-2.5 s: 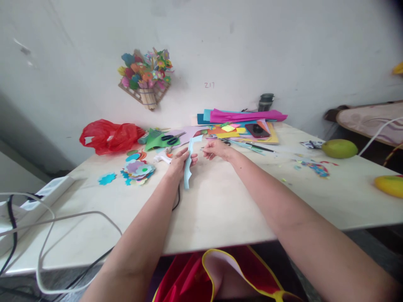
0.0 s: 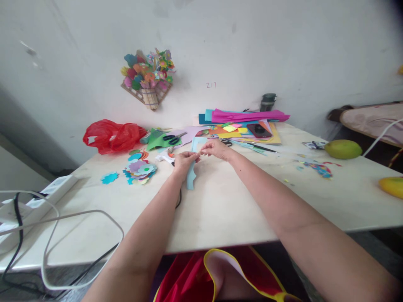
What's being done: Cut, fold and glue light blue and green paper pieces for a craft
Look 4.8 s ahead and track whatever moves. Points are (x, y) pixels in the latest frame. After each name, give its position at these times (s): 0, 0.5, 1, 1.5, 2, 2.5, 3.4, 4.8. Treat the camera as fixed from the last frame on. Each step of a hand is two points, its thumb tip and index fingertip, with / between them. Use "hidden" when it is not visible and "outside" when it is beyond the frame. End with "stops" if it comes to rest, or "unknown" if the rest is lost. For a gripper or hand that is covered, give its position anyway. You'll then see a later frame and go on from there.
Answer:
right hand: (202, 152)/(201, 153) (206, 155)/(194, 150) (207, 153)/(194, 151) (201, 146)/(200, 150) (201, 146)/(203, 149) (208, 147)/(208, 145) (199, 150)/(206, 151) (199, 153)/(199, 155)

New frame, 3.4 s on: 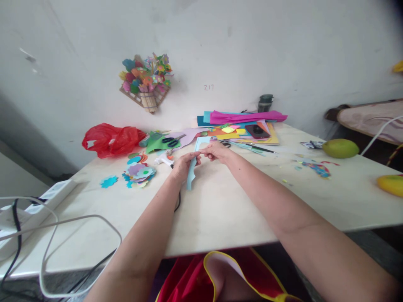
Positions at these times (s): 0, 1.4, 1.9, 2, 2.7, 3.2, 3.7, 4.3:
light blue paper strip: (193, 164) (194, 162) (196, 163) (196, 163) (194, 160) (197, 162) (206, 155) (197, 150)
left hand: (195, 156)/(199, 154) (197, 150)/(199, 154) (193, 148)/(199, 154) (193, 149)/(199, 154) (196, 151)/(197, 149) (202, 156)/(194, 153) (207, 161)/(204, 164) (201, 157)/(198, 162)
right hand: (198, 152)/(205, 152) (197, 155)/(198, 157) (195, 155)/(196, 157) (194, 155)/(196, 157) (200, 149)/(203, 154) (198, 145)/(200, 152) (204, 142)/(212, 145) (221, 143)/(219, 145)

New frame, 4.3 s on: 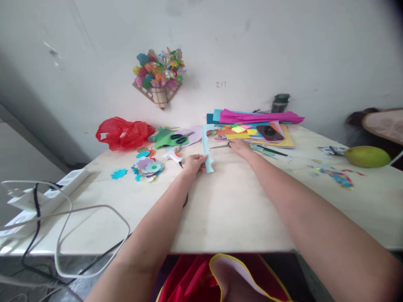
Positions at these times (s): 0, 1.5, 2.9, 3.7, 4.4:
light blue paper strip: (206, 148) (210, 145) (203, 140) (197, 142) (196, 142)
small dark-handled scissors: (226, 146) (231, 146) (219, 151) (223, 156) (222, 158)
left hand: (209, 156)/(206, 161) (214, 152)/(212, 155) (210, 151)/(208, 150) (203, 147)/(200, 148) (201, 147)/(199, 147)
right hand: (230, 142)/(228, 144) (229, 140)/(228, 141) (214, 158)/(217, 152) (221, 154)/(220, 162) (219, 158)/(219, 164)

